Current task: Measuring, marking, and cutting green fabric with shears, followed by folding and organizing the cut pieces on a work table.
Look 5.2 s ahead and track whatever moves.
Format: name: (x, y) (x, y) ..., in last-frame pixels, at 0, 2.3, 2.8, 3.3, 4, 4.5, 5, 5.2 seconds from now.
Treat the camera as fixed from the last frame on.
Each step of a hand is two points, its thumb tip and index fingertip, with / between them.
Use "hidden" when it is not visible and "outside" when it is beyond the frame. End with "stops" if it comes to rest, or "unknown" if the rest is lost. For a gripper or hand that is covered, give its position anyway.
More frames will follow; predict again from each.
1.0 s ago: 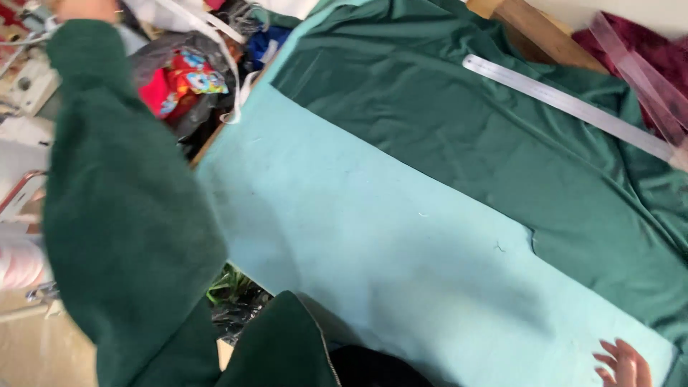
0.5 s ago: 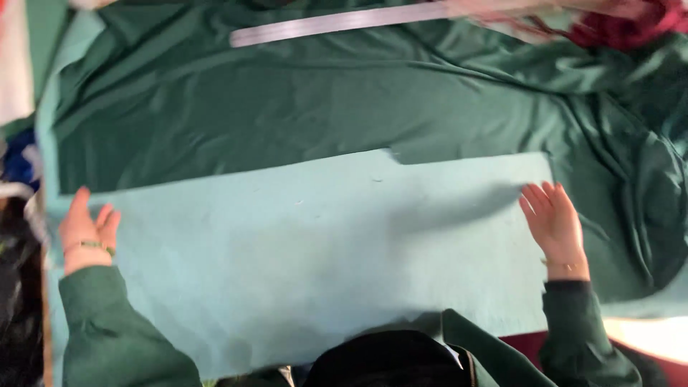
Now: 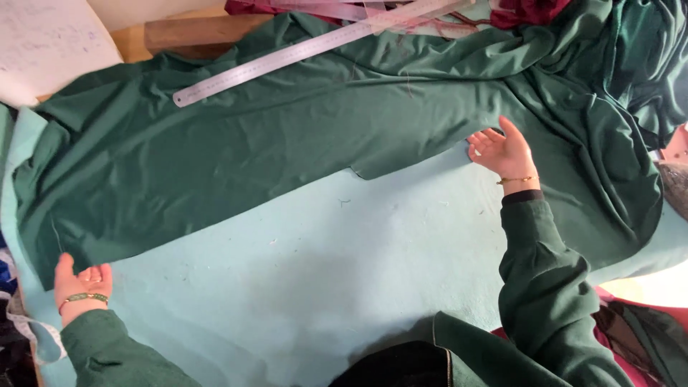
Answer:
dark green fabric: (344, 124) (356, 187) (356, 212) (350, 227) (335, 223) (324, 230) (340, 222) (341, 221)
long steel ruler: (328, 41) (328, 41) (328, 41) (328, 41) (426, 57) (328, 46) (293, 51) (293, 51)
left hand: (61, 251)/(78, 257) outside outside outside (144, 206)/(124, 188) (117, 195)/(114, 183) (97, 203)/(86, 191) (95, 205)/(85, 201)
right hand: (499, 117)/(491, 132) (625, 219)/(625, 207) (623, 238)/(610, 260) (534, 194)/(543, 210) (425, 55)/(417, 62) (373, 35)/(354, 30) (411, 128)/(414, 103) (477, 91)/(486, 69)

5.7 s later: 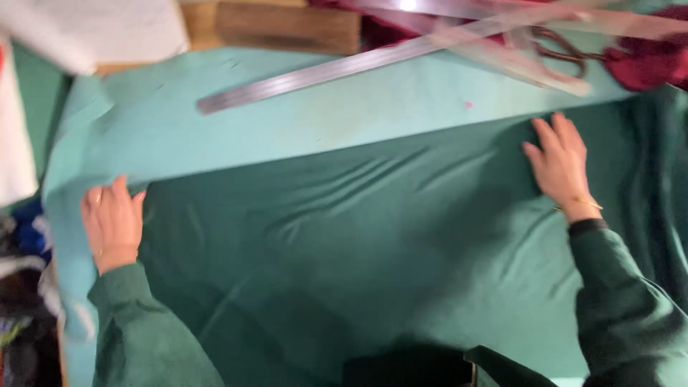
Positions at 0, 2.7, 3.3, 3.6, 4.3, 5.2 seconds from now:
dark green fabric: (371, 247) (364, 234) (384, 220) (398, 224) (401, 227) (386, 237)
left hand: (140, 199)/(125, 186) outside outside outside outside (70, 382)/(74, 376)

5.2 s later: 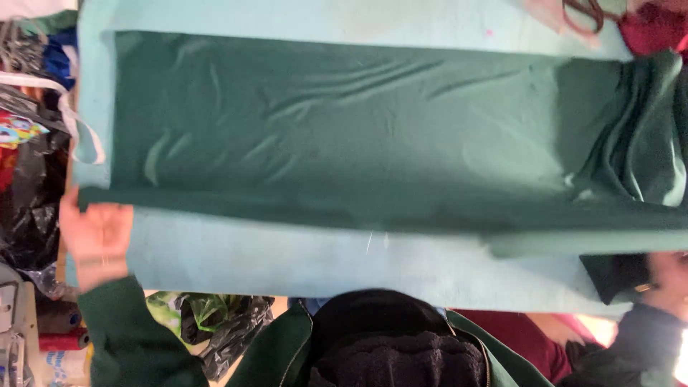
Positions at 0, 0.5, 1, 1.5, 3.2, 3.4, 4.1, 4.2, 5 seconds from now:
dark green fabric: (387, 145) (382, 135) (377, 123) (369, 137) (366, 150) (373, 144) (413, 158) (414, 163) (473, 173)

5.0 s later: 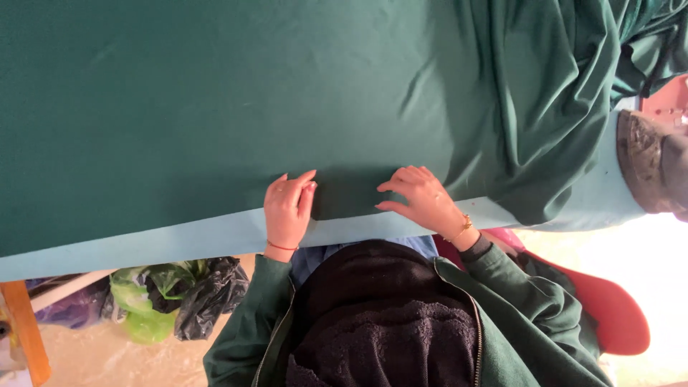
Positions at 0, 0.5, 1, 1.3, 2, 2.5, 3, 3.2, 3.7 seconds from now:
dark green fabric: (333, 102) (356, 73) (382, 71) (380, 77) (372, 83) (384, 69) (366, 83) (369, 87) (363, 83)
left hand: (313, 188)/(314, 172) (352, 187)/(336, 161) (458, 56)/(456, 19) (473, 9)/outside (474, 9)/outside (470, 114)/(478, 76) (471, 133)/(481, 93) (474, 132)/(482, 92) (480, 156)/(490, 116)
right hand: (376, 204)/(380, 192) (455, 111)/(455, 92) outside outside outside (573, 130)/(627, 99) (562, 153)/(566, 150) (599, 180)/(607, 172) (576, 175)/(613, 159)

